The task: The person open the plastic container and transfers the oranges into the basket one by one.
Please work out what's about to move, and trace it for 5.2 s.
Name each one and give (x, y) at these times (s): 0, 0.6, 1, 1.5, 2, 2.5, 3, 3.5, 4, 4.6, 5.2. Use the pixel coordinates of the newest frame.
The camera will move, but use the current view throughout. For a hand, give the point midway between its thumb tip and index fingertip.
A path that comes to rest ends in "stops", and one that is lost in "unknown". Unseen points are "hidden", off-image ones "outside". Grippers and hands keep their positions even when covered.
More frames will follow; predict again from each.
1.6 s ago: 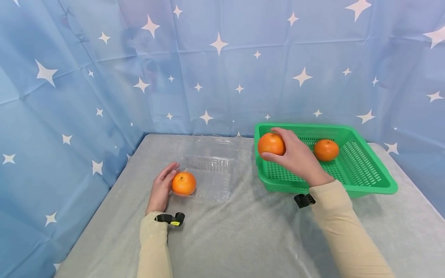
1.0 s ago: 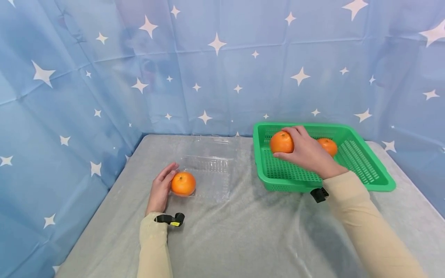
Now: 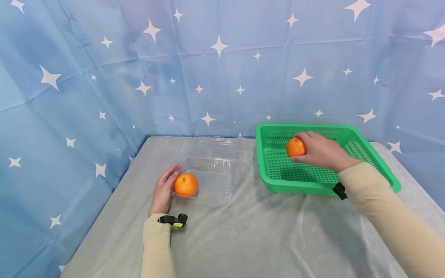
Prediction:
orange: (297, 148) (298, 150) (304, 148) (305, 147) (307, 143) (313, 138) (314, 140) (313, 141) (309, 143) stops
right hand: (298, 149) (300, 150) (305, 151) (310, 148) (313, 144) (318, 139) (318, 139) (317, 139) (314, 141) (312, 143) (311, 144)

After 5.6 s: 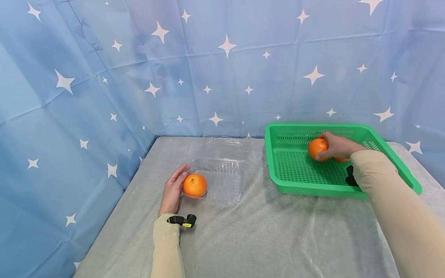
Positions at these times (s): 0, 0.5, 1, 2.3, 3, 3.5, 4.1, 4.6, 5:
right hand: (322, 147) (321, 151) (321, 151) (324, 152) (327, 148) (327, 142) (325, 132) (316, 133) (310, 131)

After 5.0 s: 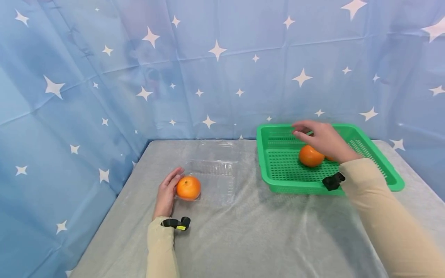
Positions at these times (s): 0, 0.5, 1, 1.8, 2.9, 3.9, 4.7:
right hand: (298, 131) (289, 135) (275, 142) (260, 147) (257, 151) (254, 154) (241, 160)

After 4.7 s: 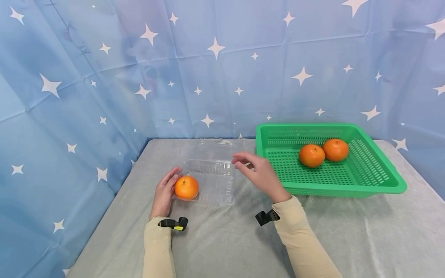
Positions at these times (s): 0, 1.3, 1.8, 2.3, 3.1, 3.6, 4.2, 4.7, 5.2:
right hand: (239, 161) (230, 165) (223, 171) (219, 173) (214, 180) (210, 183) (206, 191) (206, 192) (204, 188)

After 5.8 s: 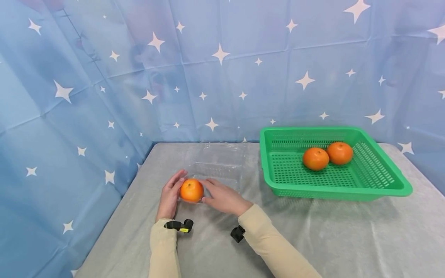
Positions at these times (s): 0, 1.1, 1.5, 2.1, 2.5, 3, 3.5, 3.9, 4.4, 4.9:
orange: (192, 191) (192, 192) (191, 191) (193, 191) (193, 192) (195, 192) (197, 191) (199, 192) stops

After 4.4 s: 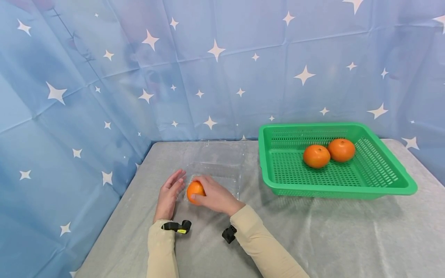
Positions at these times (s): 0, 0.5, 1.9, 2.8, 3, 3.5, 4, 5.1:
orange: (197, 192) (199, 193) (200, 191) (201, 190) (201, 189) (203, 182) (210, 173) (211, 172)
right hand: (198, 190) (200, 186) (200, 189) (201, 190) (201, 191) (202, 180) (210, 168) (215, 167)

